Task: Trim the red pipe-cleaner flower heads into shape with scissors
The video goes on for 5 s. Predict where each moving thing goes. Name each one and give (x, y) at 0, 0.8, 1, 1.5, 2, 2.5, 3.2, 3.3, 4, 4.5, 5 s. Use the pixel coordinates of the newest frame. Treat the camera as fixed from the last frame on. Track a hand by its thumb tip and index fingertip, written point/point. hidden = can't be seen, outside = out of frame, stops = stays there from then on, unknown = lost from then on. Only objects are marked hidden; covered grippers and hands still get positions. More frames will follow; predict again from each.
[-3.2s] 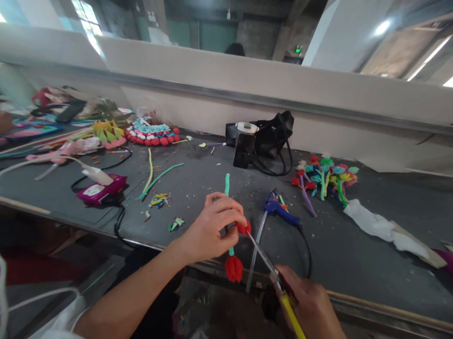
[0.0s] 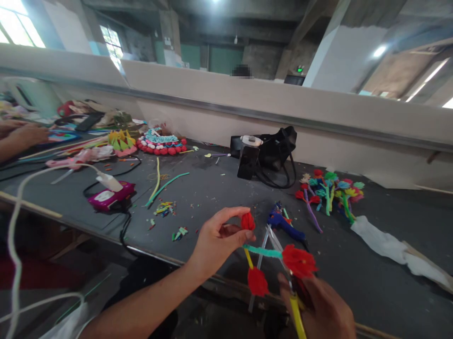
scissors with yellow and red handles: (289, 280) (284, 277) (284, 273) (290, 275) (329, 291) (285, 280) (285, 280) (285, 280) (281, 281) stops
red pipe-cleaner flower sprig with green stem: (256, 250) (257, 259) (256, 260) (256, 262) (256, 247) (256, 252) (252, 249) (252, 251) (255, 256) stops
left hand: (255, 234)/(249, 213) (260, 246)/(257, 225) (261, 248)/(257, 226) (264, 254)/(257, 225) (258, 241)/(249, 227) (263, 249)/(254, 228) (259, 240)/(247, 223) (259, 242)/(248, 226) (263, 247)/(248, 229) (265, 250)/(249, 232) (267, 249)/(249, 233)
right hand: (288, 281)/(289, 274) (285, 286)/(283, 267) (286, 287)/(284, 267) (286, 286)/(285, 267) (310, 275)/(313, 267) (281, 286)/(283, 267) stops

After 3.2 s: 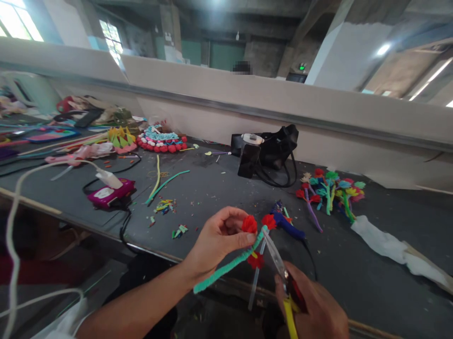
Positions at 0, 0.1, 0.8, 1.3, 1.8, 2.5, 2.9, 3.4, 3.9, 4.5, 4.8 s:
red pipe-cleaner flower sprig with green stem: (253, 248) (253, 250) (256, 254) (258, 256) (258, 256) (248, 255) (250, 256) (257, 256) (260, 255) stops
left hand: (259, 239)/(248, 222) (260, 241)/(249, 224) (264, 245)/(248, 227) (266, 249)/(249, 230) (268, 248)/(250, 232) (264, 245)/(249, 219) (266, 247)/(250, 230) (266, 253)/(257, 231) (261, 240)/(254, 229) (262, 242)/(254, 231) (264, 245)/(253, 235)
right hand: (282, 280)/(282, 266) (282, 281)/(281, 266) (281, 283)/(280, 263) (286, 283)/(281, 265) (283, 283)/(281, 265) (286, 278)/(287, 264) (281, 281)/(279, 267) (281, 285)/(278, 267) (287, 285)/(283, 265) (290, 285)/(286, 263) (291, 287)/(288, 260)

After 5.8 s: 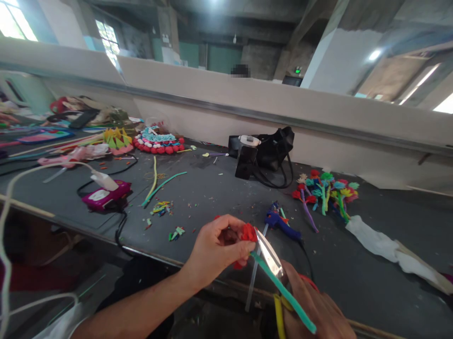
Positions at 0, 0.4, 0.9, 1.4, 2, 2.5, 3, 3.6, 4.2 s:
scissors with yellow and red handles: (281, 274) (288, 284) (275, 286) (275, 286) (290, 286) (287, 281) (296, 278) (300, 283) (277, 274)
red pipe-cleaner flower sprig with green stem: (254, 254) (252, 251) (256, 252) (257, 254) (252, 247) (252, 247) (250, 246) (248, 246) (247, 242)
left hand: (259, 246)/(248, 237) (256, 242)/(251, 231) (257, 244)/(255, 231) (259, 247)/(257, 234) (256, 244)/(248, 228) (253, 239)/(248, 224) (253, 237)/(243, 229) (250, 239)/(238, 230) (247, 244)/(241, 236)
right hand: (293, 292)/(286, 264) (276, 281)/(277, 271) (272, 288)/(265, 274) (275, 288)/(267, 273) (276, 281)/(276, 276) (280, 283)/(283, 270) (301, 285)/(295, 261) (300, 278)/(302, 259) (285, 278)/(288, 254)

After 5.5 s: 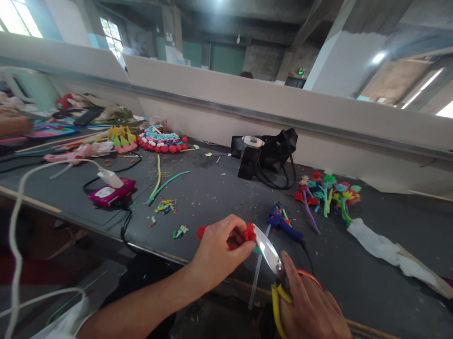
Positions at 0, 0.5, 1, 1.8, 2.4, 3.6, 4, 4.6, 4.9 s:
scissors with yellow and red handles: (279, 270) (285, 273) (278, 284) (275, 286) (275, 286) hidden (297, 283) (317, 282) (308, 285)
red pipe-cleaner flower sprig with green stem: (253, 240) (254, 245) (251, 243) (252, 246) (253, 247) (253, 252) (255, 249) (254, 238) (251, 241)
right hand: (291, 280)/(293, 254) (290, 275)/(288, 253) (272, 284)/(269, 268) (264, 290)/(262, 280) (263, 292)/(259, 285) unknown

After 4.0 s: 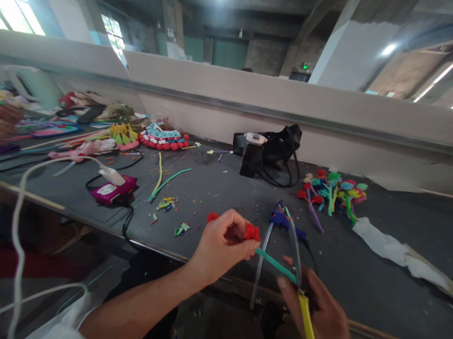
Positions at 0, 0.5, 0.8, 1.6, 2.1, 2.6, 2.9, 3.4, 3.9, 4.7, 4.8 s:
scissors with yellow and red handles: (299, 283) (321, 283) (311, 286) (291, 276) (291, 277) (285, 276) (282, 272) (296, 275) (282, 281) stops
red pipe-cleaner flower sprig with green stem: (257, 249) (255, 237) (253, 241) (254, 260) (245, 266) (248, 266) (242, 266) (244, 261) (251, 264) (245, 262) (243, 261)
left hand: (261, 246)/(244, 237) (252, 239)/(251, 232) (251, 242)/(249, 243) (260, 250)/(248, 241) (248, 247)/(246, 243) (251, 246)/(247, 241) (252, 245)/(245, 239) (260, 247)/(247, 235) (257, 243)/(257, 228) (253, 238)/(262, 223) (253, 238)/(262, 223)
right hand: (282, 276)/(287, 263) (305, 271)/(318, 257) (300, 276)/(309, 258) (300, 287)/(299, 258) (302, 287)/(298, 257) (294, 285)/(295, 257) (293, 284)/(293, 254) (295, 278)/(296, 254) (278, 283)/(277, 263) stops

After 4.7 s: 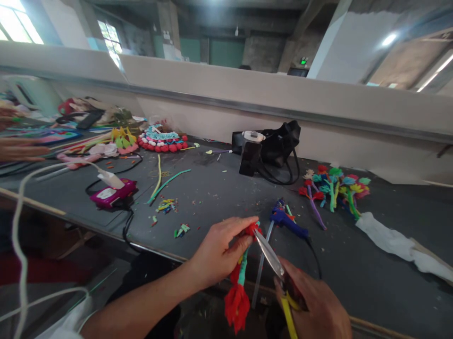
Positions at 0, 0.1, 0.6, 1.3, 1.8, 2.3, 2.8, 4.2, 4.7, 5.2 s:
scissors with yellow and red handles: (282, 279) (281, 279) (279, 277) (290, 270) (288, 272) (282, 263) (281, 266) hidden (282, 291) (282, 289)
red pipe-cleaner flower sprig with green stem: (244, 262) (242, 261) (247, 265) (254, 263) (254, 264) (257, 263) (258, 264) (245, 256) (245, 259) (242, 259)
left hand: (252, 237)/(261, 222) (252, 238)/(261, 222) (252, 239)/(261, 223) (260, 244)/(255, 224) (262, 248)/(255, 228) (262, 246)/(254, 231) (263, 244)/(253, 229) (257, 235)/(252, 224) (254, 235)/(256, 226) (253, 236)/(258, 230)
right hand: (281, 285)/(277, 261) (279, 283)/(275, 261) (278, 282)/(275, 261) (296, 285)/(294, 253) (294, 288)/(298, 254) (291, 284)/(286, 257) (291, 283)/(286, 256) unknown

